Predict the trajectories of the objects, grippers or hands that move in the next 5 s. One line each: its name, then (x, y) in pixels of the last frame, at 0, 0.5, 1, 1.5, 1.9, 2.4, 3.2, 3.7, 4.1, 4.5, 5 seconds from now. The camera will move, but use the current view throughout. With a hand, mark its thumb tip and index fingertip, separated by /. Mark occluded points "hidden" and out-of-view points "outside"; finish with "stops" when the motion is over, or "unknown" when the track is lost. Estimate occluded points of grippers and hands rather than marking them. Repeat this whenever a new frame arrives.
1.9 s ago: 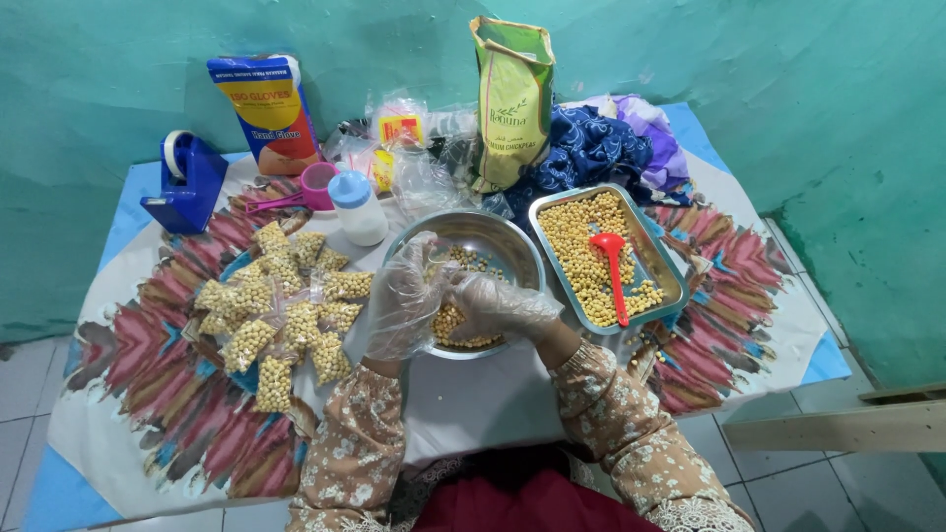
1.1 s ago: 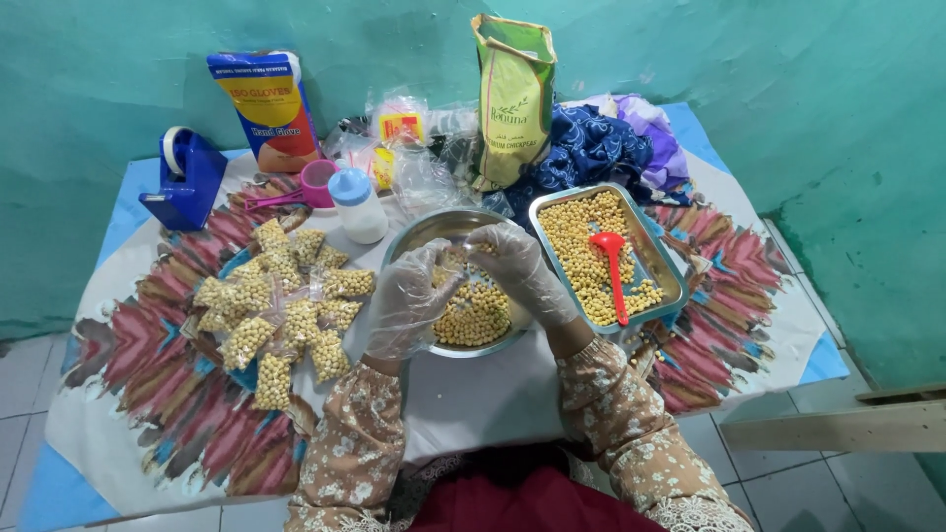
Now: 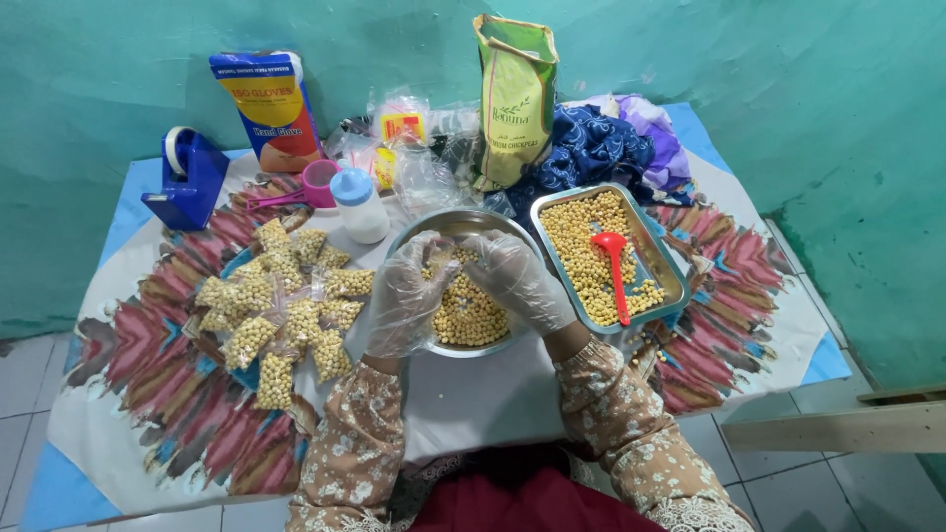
left hand: (460, 259)/(442, 235) (461, 261)/(443, 238) (461, 268)/(443, 244) (465, 285)/(450, 265) (459, 285)/(444, 271) (464, 286)/(443, 265) (471, 276)/(453, 247) (468, 260)/(460, 246) (452, 245)/(431, 235) (453, 246)/(433, 238) (457, 258)/(436, 233)
right hand: (468, 262)/(464, 247) (452, 345)/(458, 314) (461, 292)/(458, 279) (455, 260)/(451, 249) (461, 270)/(447, 260) (473, 261)/(460, 252) (460, 254)/(456, 244) (470, 240)/(463, 223) (451, 314)/(459, 282) (451, 340)/(469, 321) (464, 281)/(459, 268)

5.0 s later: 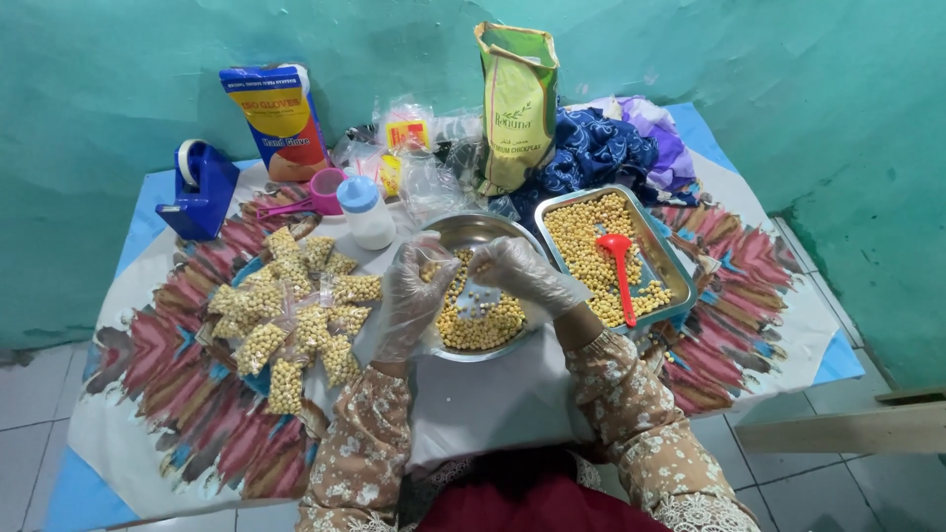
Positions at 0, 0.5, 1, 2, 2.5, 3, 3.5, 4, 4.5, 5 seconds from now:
small clear plastic bag of chickpeas: (430, 269) (450, 271) (439, 270) (420, 262) (436, 265) (439, 270) (438, 268) (442, 259) (413, 257) (418, 261)
left hand: (459, 262)/(438, 238) (483, 279)/(470, 262) (471, 263)/(462, 244) (451, 256)/(432, 236) (462, 272)/(447, 250) (482, 279)/(476, 242) (458, 273)/(448, 248) (464, 261)/(452, 247) (441, 245)/(417, 241) (450, 244)/(429, 243)
right hand: (468, 285)/(463, 272) (456, 263)/(446, 253) (443, 258)/(433, 249) (467, 342)/(456, 332) (466, 267)/(458, 259) (443, 267)/(432, 257) (434, 276)/(435, 262) (452, 230)/(450, 219) (453, 344)/(460, 312) (463, 341)/(461, 335)

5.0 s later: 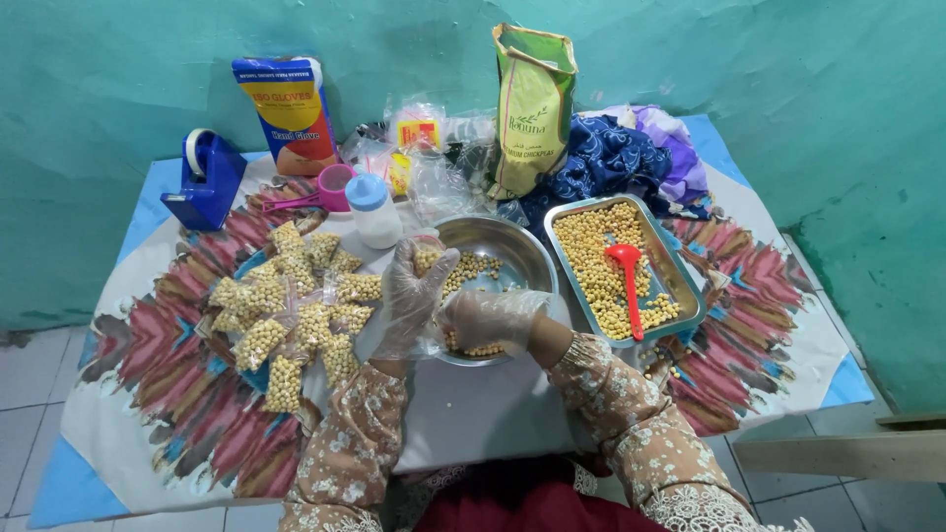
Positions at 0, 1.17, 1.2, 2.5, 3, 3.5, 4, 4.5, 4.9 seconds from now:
small clear plastic bag of chickpeas: (427, 260) (453, 277) (453, 277) (431, 258) (414, 256) (419, 256) (446, 262) (453, 273) (453, 272)
left hand: (460, 244)/(439, 242) (492, 284)/(477, 271) (492, 283)/(478, 268) (452, 249)/(442, 237) (436, 241)/(420, 230) (442, 245)/(420, 227) (475, 259)/(456, 236) (487, 268)/(475, 246) (482, 269)/(474, 241)
right hand: (467, 343)/(465, 336) (463, 265)/(458, 260) (463, 265)/(458, 261) (469, 280)/(472, 266) (453, 354)/(453, 334) (465, 331)/(456, 335) (475, 248)/(472, 247) (456, 253)/(452, 252) (454, 254)/(446, 256)

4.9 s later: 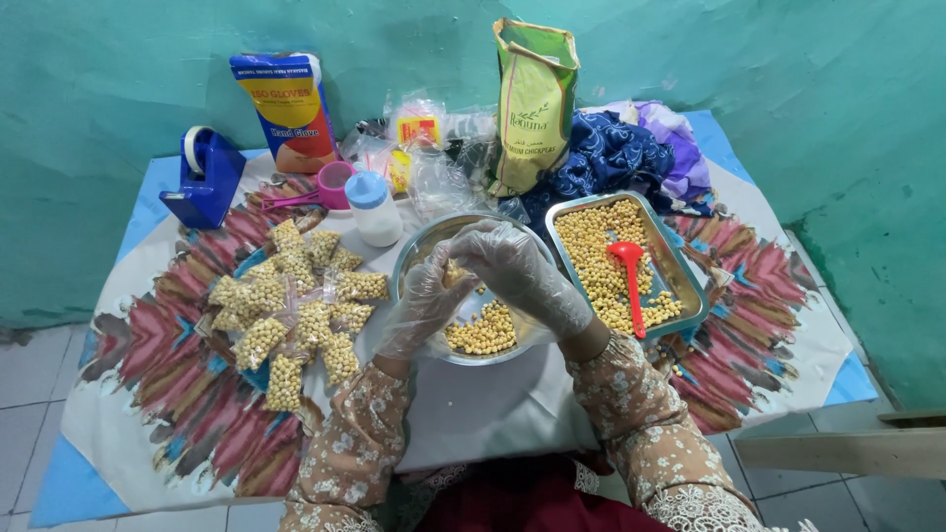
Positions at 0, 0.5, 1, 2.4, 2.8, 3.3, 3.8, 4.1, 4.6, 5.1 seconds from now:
small clear plastic bag of chickpeas: (454, 272) (447, 265) (452, 263) (353, 300) (309, 314) (305, 303) (325, 300) stops
left hand: (483, 269)/(475, 241) (480, 253)/(466, 248) (460, 245)/(463, 239) (333, 279)/(351, 288) (304, 294)/(305, 292) (301, 277)/(285, 263) (414, 233)/(408, 231) (450, 197)/(445, 186) (440, 176)/(437, 163) (435, 187)/(430, 169)
right hand: (454, 254)/(446, 256) (452, 268)/(448, 259) (454, 251)/(457, 249) (350, 272)/(364, 281) (304, 259)/(320, 250) (316, 265)/(325, 256) (415, 232)/(419, 221) (474, 208)/(472, 200) (459, 207)/(463, 205) (455, 195)/(454, 163)

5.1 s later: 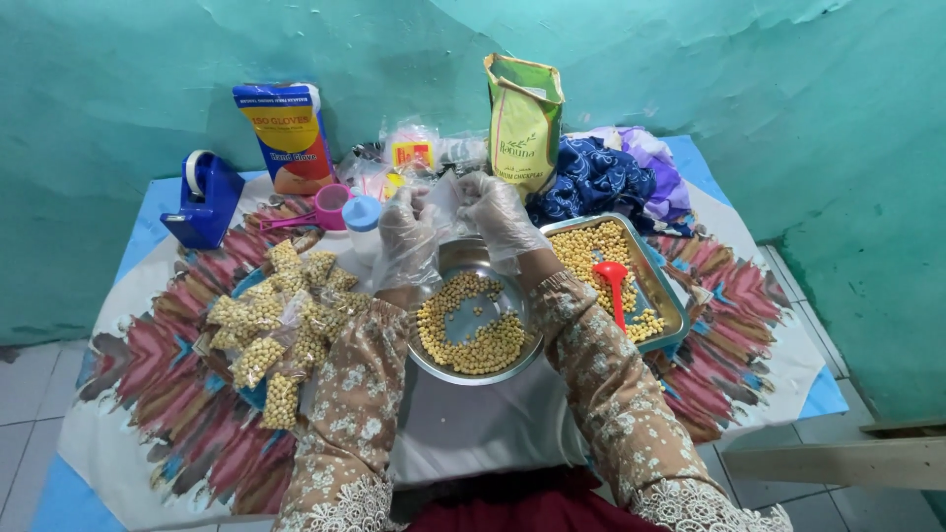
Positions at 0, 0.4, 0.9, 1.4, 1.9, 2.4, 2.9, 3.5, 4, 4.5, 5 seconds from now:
small clear plastic bag of chickpeas: (443, 201) (453, 226) (446, 208) (455, 264) (454, 266) (449, 274) (458, 263) (452, 268) (453, 270) (447, 267) (435, 269)
left hand: (433, 208)/(428, 192) (443, 240)/(429, 224) (436, 233)/(418, 204) (458, 251)/(457, 251) (451, 278)/(438, 254) (453, 279)/(452, 250) (447, 268)/(444, 250) (474, 283)/(444, 242) (471, 285)/(447, 244) (476, 274)/(446, 239) (467, 274)/(434, 245)
right hand: (451, 216)/(451, 186) (467, 231)/(474, 212) (467, 212)/(467, 193) (464, 256)/(461, 239) (458, 265)/(462, 244) (447, 276)/(451, 269) (469, 250)/(472, 248) (462, 264)/(459, 256) (465, 274)/(450, 262) (473, 256)/(464, 249) (489, 356)/(492, 328)

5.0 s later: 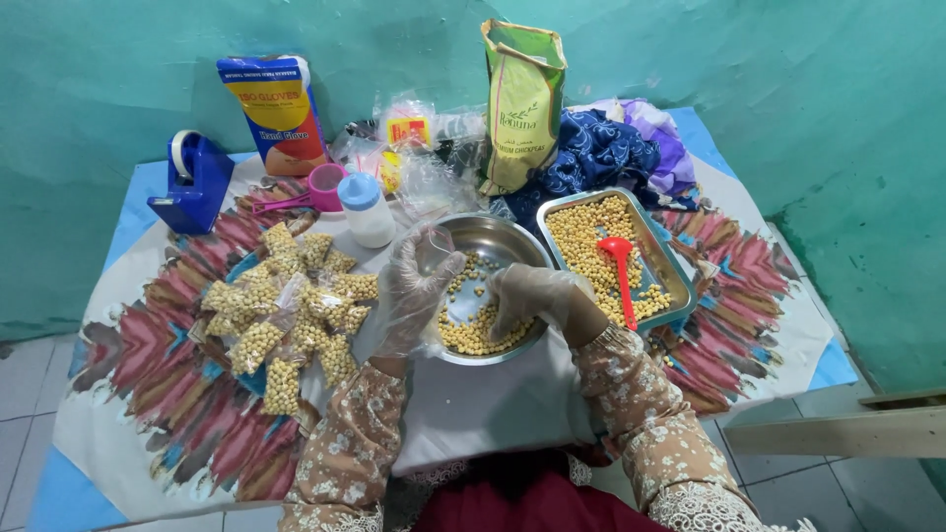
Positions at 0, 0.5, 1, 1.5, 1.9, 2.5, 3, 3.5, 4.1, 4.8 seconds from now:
small clear plastic bag of chickpeas: (432, 251) (432, 253) (445, 264) (454, 275) (453, 277) (443, 266) (428, 256) (425, 256) (446, 273) (455, 279)
left hand: (465, 255)/(430, 225) (464, 255)/(429, 228) (478, 265)/(454, 236) (489, 290)/(475, 254) (498, 284)/(484, 250) (476, 266)/(456, 239) (455, 253)/(435, 225) (448, 255)/(434, 226) (482, 281)/(468, 247) (487, 285)/(469, 255)
right hand: (490, 339)/(492, 311) (467, 339)/(459, 323) (477, 277)/(471, 267) (479, 270)/(464, 251) (474, 260)/(459, 246) (483, 246)/(472, 234) (464, 343)/(468, 310) (462, 346)/(442, 336) (478, 259)/(466, 251) (470, 260)/(454, 247)

